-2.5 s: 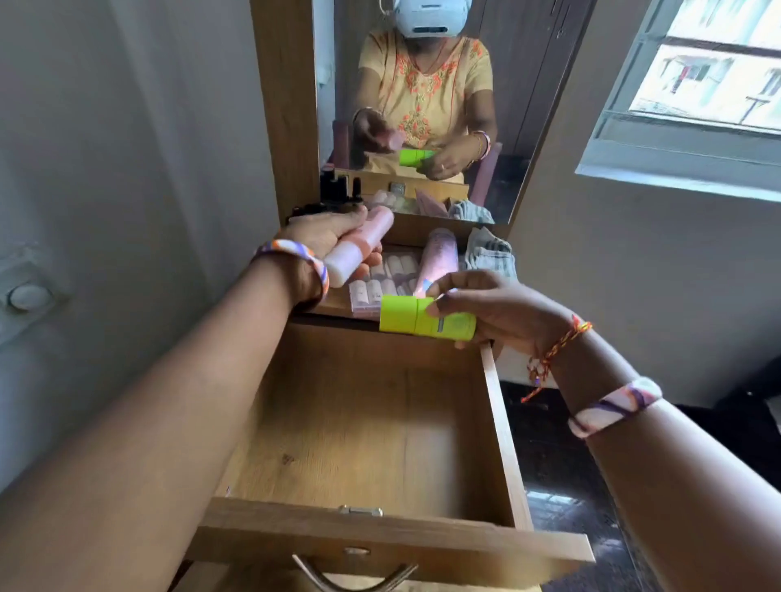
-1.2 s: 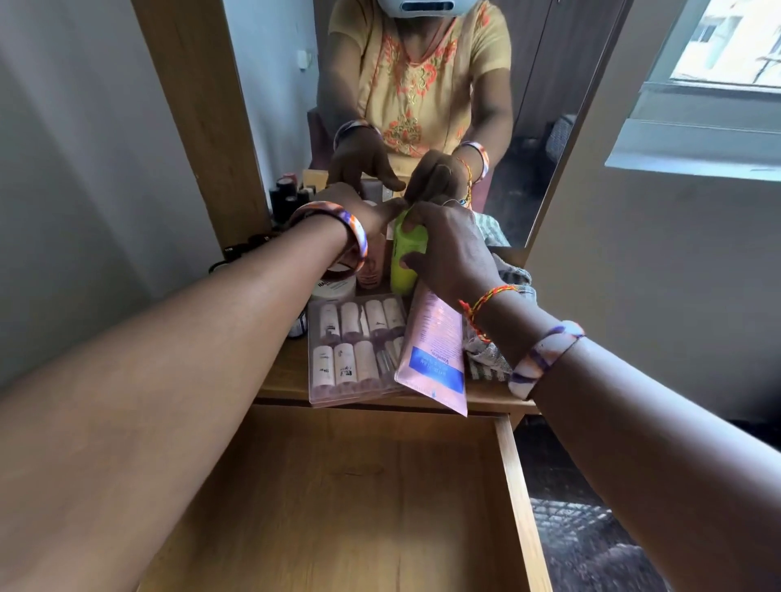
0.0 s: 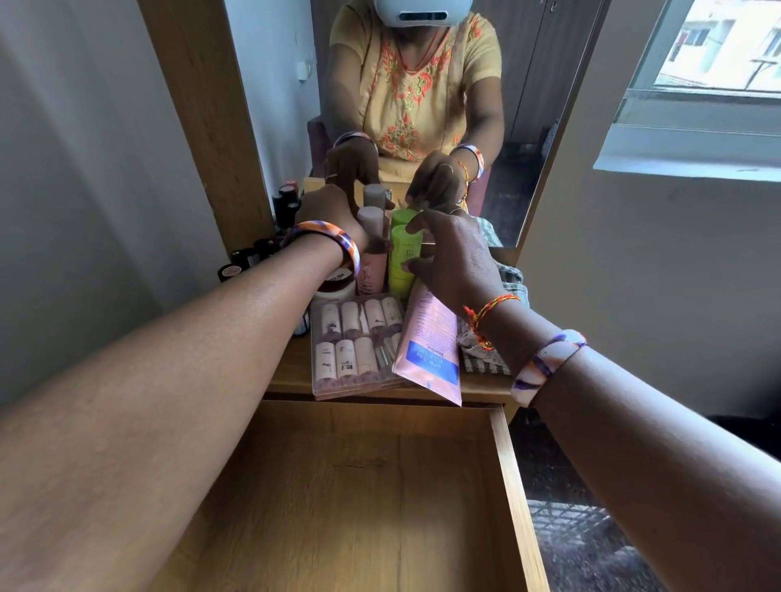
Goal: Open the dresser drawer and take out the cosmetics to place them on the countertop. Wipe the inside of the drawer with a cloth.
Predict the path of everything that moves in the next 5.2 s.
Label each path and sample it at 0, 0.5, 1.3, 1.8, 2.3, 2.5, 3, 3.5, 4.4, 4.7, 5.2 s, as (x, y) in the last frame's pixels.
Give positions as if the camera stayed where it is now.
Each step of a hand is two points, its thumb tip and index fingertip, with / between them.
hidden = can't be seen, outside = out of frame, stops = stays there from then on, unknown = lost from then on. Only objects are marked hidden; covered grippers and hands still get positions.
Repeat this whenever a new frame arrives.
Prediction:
grey and white checked cloth: (503, 305) (488, 320) (568, 268) (440, 442) (378, 545) (384, 555) (406, 544) (395, 566) (384, 546) (367, 544) (400, 497)
left hand: (366, 218)/(338, 216) (465, 244)/(465, 229) (539, 277)/(484, 278) (443, 378)/(421, 358) (406, 483)/(377, 411) (368, 462)/(360, 461) (346, 492)/(336, 513) (325, 533)/(341, 527) (249, 468)/(263, 444) (207, 479)/(190, 450) (210, 462)/(184, 473)
right hand: (404, 265)/(407, 226) (477, 251)/(491, 234) (565, 241)/(556, 260) (440, 379)/(423, 433) (382, 479)/(370, 476) (380, 484)/(357, 493) (400, 494)/(383, 525) (396, 583)/(387, 545) (441, 516)/(448, 492) (337, 553)/(348, 495) (391, 507)/(414, 485)

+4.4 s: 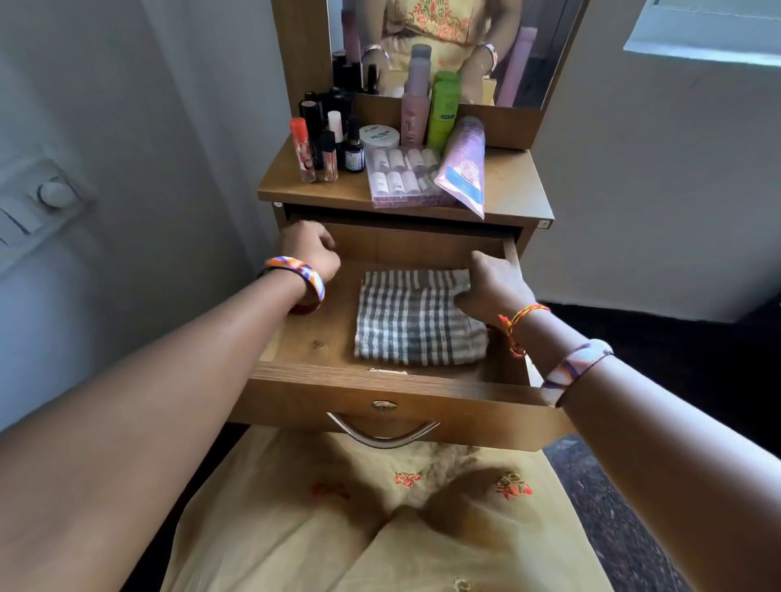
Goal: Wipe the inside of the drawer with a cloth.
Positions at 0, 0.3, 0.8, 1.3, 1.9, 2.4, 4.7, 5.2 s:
grey and white checked cloth: (419, 317) (406, 319) (427, 307) (343, 274) (344, 315) (345, 300) hidden (361, 359)
left hand: (324, 255)/(331, 246) (294, 261)/(279, 244) (291, 259)/(269, 273) (291, 248)/(274, 273) (287, 245)/(275, 273) (275, 250)/(273, 271) unknown
right hand: (461, 297)/(467, 284) (386, 317)/(391, 292) (421, 308)/(438, 302) (336, 296)/(337, 292) (330, 344)/(297, 332) (318, 339)/(298, 316) unknown

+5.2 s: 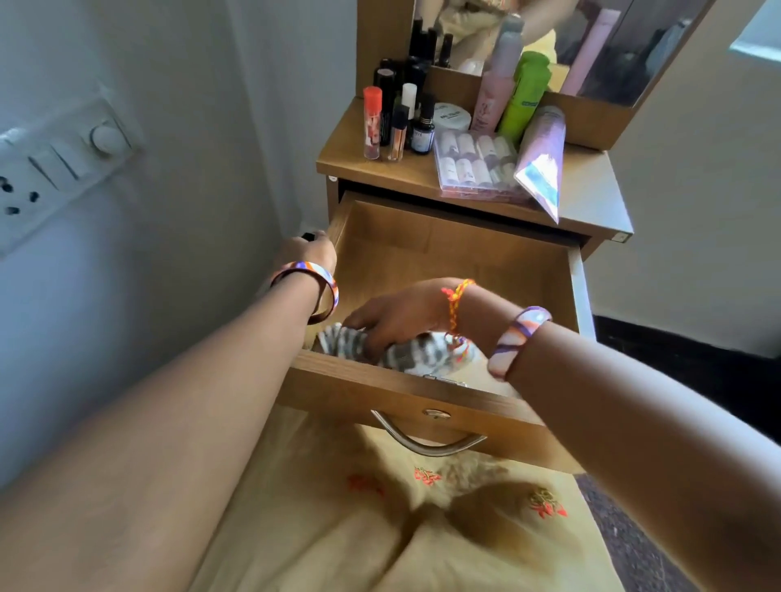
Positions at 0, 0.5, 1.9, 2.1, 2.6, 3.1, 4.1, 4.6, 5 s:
grey and white checked cloth: (397, 350) (323, 199) (403, 214) (357, 208) (455, 228) (554, 336) (538, 308) (531, 384) (523, 373)
left hand: (317, 233)/(309, 246) (319, 246)/(314, 255) (325, 235)/(320, 253) (323, 241)/(319, 253) (338, 244)/(325, 226) (428, 308)/(436, 300) (422, 303)/(426, 301) (412, 296)/(415, 299) (407, 283)/(411, 286)
right hand: (380, 364)/(379, 361) (332, 245)/(324, 198) (418, 271)/(411, 258) (364, 220)/(340, 177) (470, 254)/(469, 255) (570, 307)/(590, 314) (570, 278)/(576, 286) (540, 356)/(558, 351) (526, 350)/(533, 340)

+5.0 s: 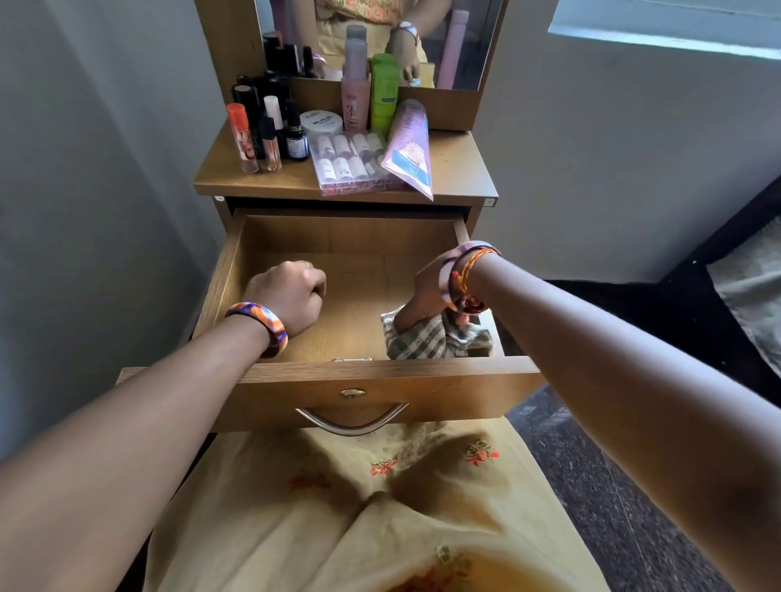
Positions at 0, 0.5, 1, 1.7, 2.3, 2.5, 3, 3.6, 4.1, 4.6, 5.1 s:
grey and white checked cloth: (433, 338) (261, 338) (406, 331) (336, 318) (251, 326) (193, 278) (277, 355) (502, 348) (415, 241) (352, 279) (349, 274)
left hand: (311, 282)/(318, 285) (222, 254)/(205, 239) (204, 270)/(204, 286) (218, 262)/(209, 295) (211, 275)/(203, 299) unknown
right hand: (430, 317)/(436, 307) (247, 356)/(242, 342) (423, 348)/(394, 346) (313, 320)/(315, 313) (231, 334)/(221, 319) (185, 294)/(177, 262) (282, 379)/(231, 354) (508, 342)/(475, 304) (400, 241)/(408, 211) (354, 239)/(365, 232) (364, 260)/(342, 240)

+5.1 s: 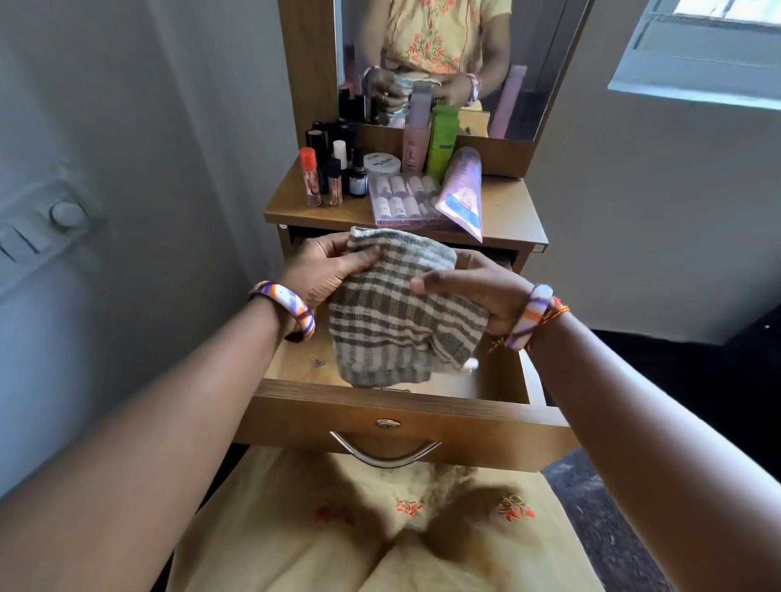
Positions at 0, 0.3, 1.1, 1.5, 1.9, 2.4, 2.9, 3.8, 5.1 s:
grey and white checked cloth: (397, 309) (393, 293) (361, 333) (261, 294) (263, 298) (268, 313) (336, 341) (275, 299) (487, 272)
left hand: (382, 250)/(387, 245) (380, 252)/(365, 227) (366, 298)/(365, 287) (236, 286)/(238, 297) (200, 274)/(214, 277) (178, 297)/(183, 304) (263, 294)/(265, 305) (254, 304)/(251, 312) (335, 343)/(342, 308)
right hand: (413, 297)/(393, 276) (449, 220)/(394, 263) (363, 326)/(363, 310) (265, 319)/(246, 290) (286, 320)/(247, 311) (290, 329)/(252, 310) (344, 314)/(320, 313) (288, 327)/(255, 288) (477, 333)/(474, 320)

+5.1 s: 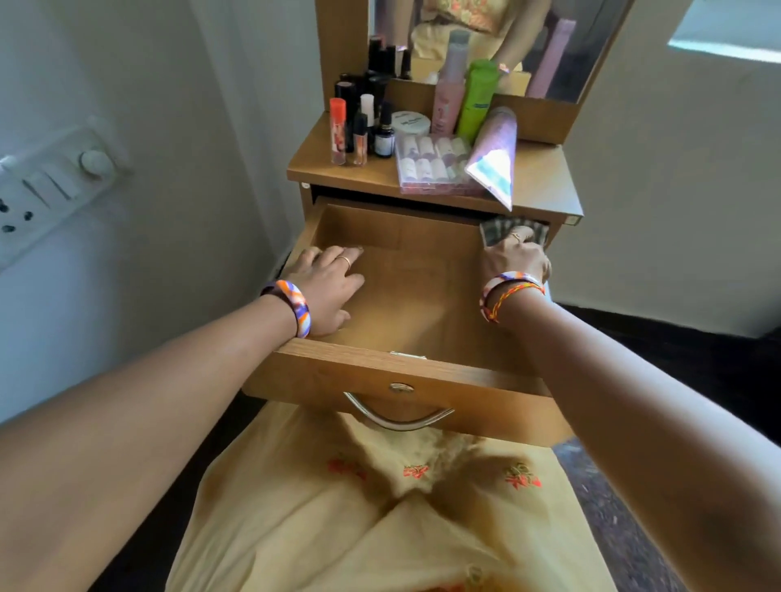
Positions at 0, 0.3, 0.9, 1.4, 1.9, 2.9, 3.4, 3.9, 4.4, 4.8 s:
grey and white checked cloth: (512, 240) (534, 287) (478, 352) (366, 314) (470, 299) (367, 339) (493, 259) (460, 233) (535, 199) (560, 166)
left hand: (351, 305)/(360, 272) (349, 310)/(353, 282) (317, 264)/(293, 233) (298, 256)/(283, 268) (296, 283)/(286, 260) (305, 257)/(288, 257) (409, 221)/(414, 256) (457, 249)/(457, 232) (534, 184)/(499, 150) (557, 147)/(548, 134)
right hand: (497, 304)/(495, 291) (474, 317)/(475, 303) (458, 328)/(457, 309) (363, 283)/(379, 307) (459, 296)/(470, 287) (346, 336)/(346, 344) (534, 254)/(495, 243) (482, 221)/(486, 215) (570, 186)/(583, 155) (569, 158)/(577, 142)

